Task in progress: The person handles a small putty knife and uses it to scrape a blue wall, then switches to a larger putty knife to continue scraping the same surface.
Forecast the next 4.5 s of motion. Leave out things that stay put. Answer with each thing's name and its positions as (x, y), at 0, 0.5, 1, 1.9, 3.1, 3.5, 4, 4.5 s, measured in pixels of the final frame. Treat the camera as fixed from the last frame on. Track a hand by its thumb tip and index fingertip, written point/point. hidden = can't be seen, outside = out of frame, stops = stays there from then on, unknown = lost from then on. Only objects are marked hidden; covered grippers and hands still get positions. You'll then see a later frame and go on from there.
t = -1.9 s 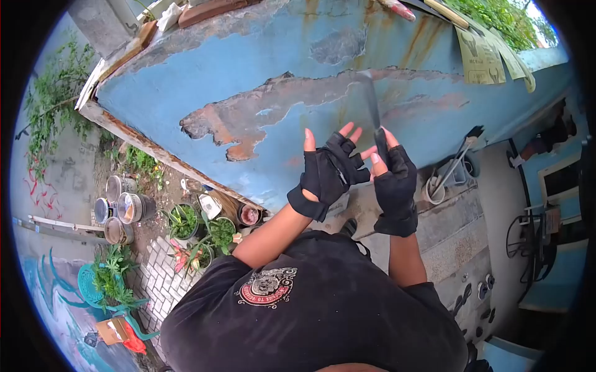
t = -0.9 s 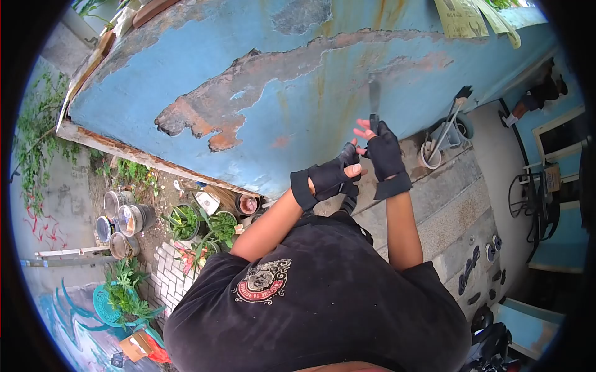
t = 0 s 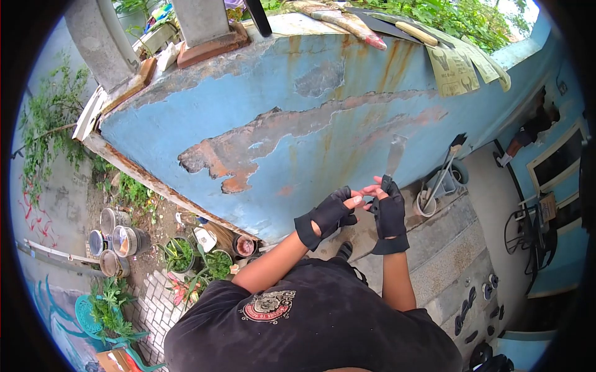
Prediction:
black-handled metal putty knife: (388, 173) (356, 163) (363, 109) (362, 101) (375, 148) (357, 167) (347, 187) (344, 187)
left hand: (358, 198)/(362, 192) (354, 155)/(368, 150) (350, 79)/(372, 87) (346, 74)/(362, 77) (324, 130)/(331, 133) (313, 152)/(322, 156) (252, 156)/(263, 156) (317, 181)/(319, 163)
right hand: (380, 188)/(376, 177) (365, 184)/(359, 191) (384, 141)/(376, 125) (383, 134)/(371, 115) (402, 169)/(389, 152) (381, 189)/(371, 171) (367, 209)/(361, 190) (364, 204)/(366, 186)

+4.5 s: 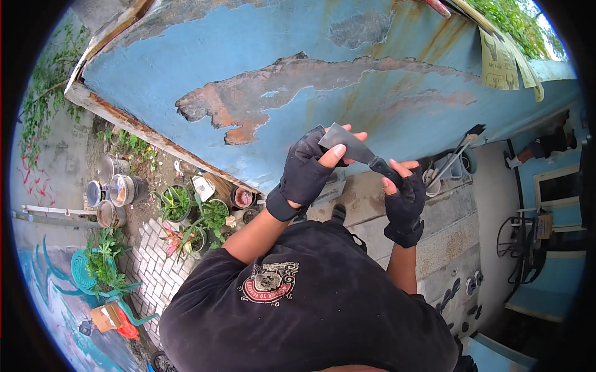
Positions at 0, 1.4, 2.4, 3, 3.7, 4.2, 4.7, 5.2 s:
black-handled metal putty knife: (368, 157) (366, 145) (408, 72) (410, 72) (408, 73) (411, 73) (408, 67) (409, 73)
left hand: (341, 146)/(344, 125) (343, 139)/(351, 125) (399, 35)/(406, 40) (394, 32)/(409, 42) (396, 32)/(411, 43) (397, 34)/(411, 44) (393, 24)/(405, 37) (396, 32)/(410, 42)
right hand: (385, 180)/(391, 160) (389, 174)/(378, 162) (423, 108)/(404, 88) (420, 106)/(408, 86) (420, 109)/(408, 91) (423, 112)/(410, 93) (422, 102)/(411, 86) (420, 107)/(409, 87)

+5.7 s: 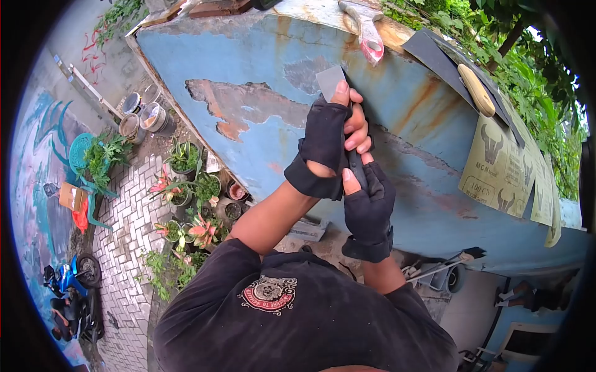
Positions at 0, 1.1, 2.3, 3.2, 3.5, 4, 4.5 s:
black-handled metal putty knife: (346, 132) (353, 139) (350, 139) (346, 136) (347, 134) (318, 178) (238, 217)
left hand: (339, 84)/(358, 101) (346, 89)/(364, 105) (340, 91)/(358, 108) (338, 84)/(355, 103) (338, 82)/(357, 100) (311, 132)/(327, 146) (242, 181)/(251, 195)
right hand: (349, 174)/(357, 150) (355, 178)/(364, 154) (351, 176)/(360, 152) (346, 175)/(359, 148) (347, 172)/(359, 146) (323, 216)/(329, 192) (163, 341)/(144, 329)

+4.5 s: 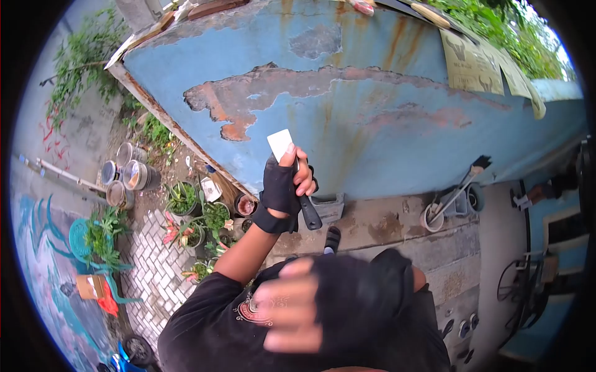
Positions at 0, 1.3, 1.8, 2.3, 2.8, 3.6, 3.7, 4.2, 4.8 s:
black-handled metal putty knife: (297, 181) (303, 242) (275, 220) (269, 215) (334, 229) (381, 221) (380, 212) (336, 150) (331, 75)
left hand: (289, 146)/(302, 155) (296, 221)/(312, 220) (262, 212)/(282, 205) (257, 206)/(277, 201) (287, 210)/(303, 202) (344, 205)/(357, 199) (343, 193)/(357, 189) (334, 139)/(355, 135) (330, 49)/(355, 60)
right hand: (301, 335)/(274, 334) (311, 265)/(305, 259) (279, 239)/(275, 234) (272, 234)/(268, 228) (331, 250)/(326, 242) (376, 239)/(371, 232) (374, 231)/(368, 224) (339, 173)/(336, 160) (335, 98)/(328, 115)

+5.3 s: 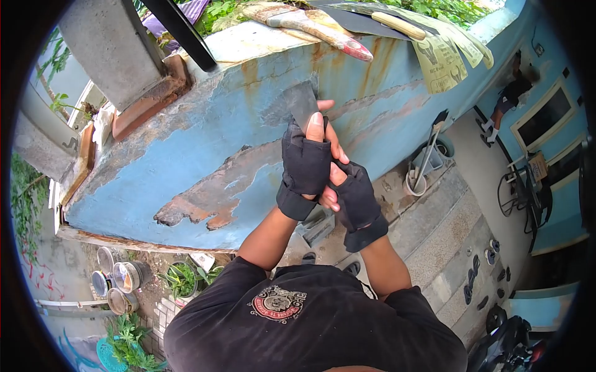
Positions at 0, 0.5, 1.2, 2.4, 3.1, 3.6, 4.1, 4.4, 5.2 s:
black-handled metal putty knife: (319, 139) (316, 141) (324, 143) (314, 153) (305, 150) (310, 160) (314, 149) (317, 151) (324, 146)
left hand: (318, 115)/(330, 105) (316, 115)/(331, 108) (324, 119)/(339, 114) (311, 129)/(327, 124) (300, 127)/(317, 122) (307, 136)/(323, 132) (312, 125)/(329, 124) (316, 126)/(332, 125) (325, 121)/(341, 120)
right hand: (333, 165)/(331, 185) (332, 166)/(325, 179) (340, 171)/(331, 184) (330, 174)/(327, 188) (321, 173)/(324, 193) unknown

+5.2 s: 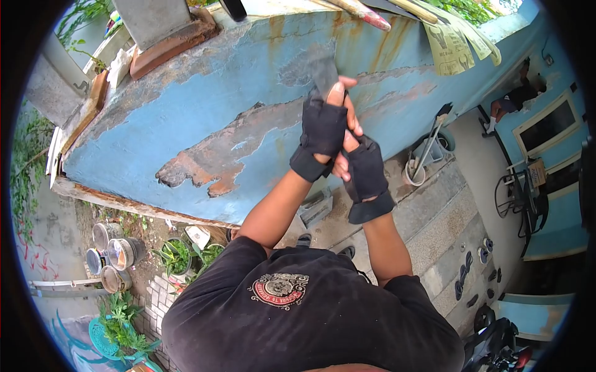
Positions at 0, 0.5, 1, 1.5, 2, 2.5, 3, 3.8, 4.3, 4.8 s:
black-handled metal putty knife: (337, 110) (337, 110) (339, 107) (339, 110) (343, 99) (339, 105) (339, 98) (334, 110) (331, 111) (328, 109)
left hand: (340, 84)/(354, 87) (341, 85)/(354, 88) (346, 82)/(358, 84) (341, 84)/(356, 86) (348, 73)/(361, 77) (343, 79)/(355, 83) (342, 72)/(357, 76) (336, 84)/(350, 85) (332, 85)/(347, 88) (327, 85)/(345, 85)
right hand: (349, 132)/(341, 145) (348, 131)/(342, 141) (350, 130)/(342, 142) (350, 130)/(350, 147) (357, 122)/(353, 136) (352, 128)/(347, 141) (350, 122)/(350, 143) (346, 133)/(346, 155) stops

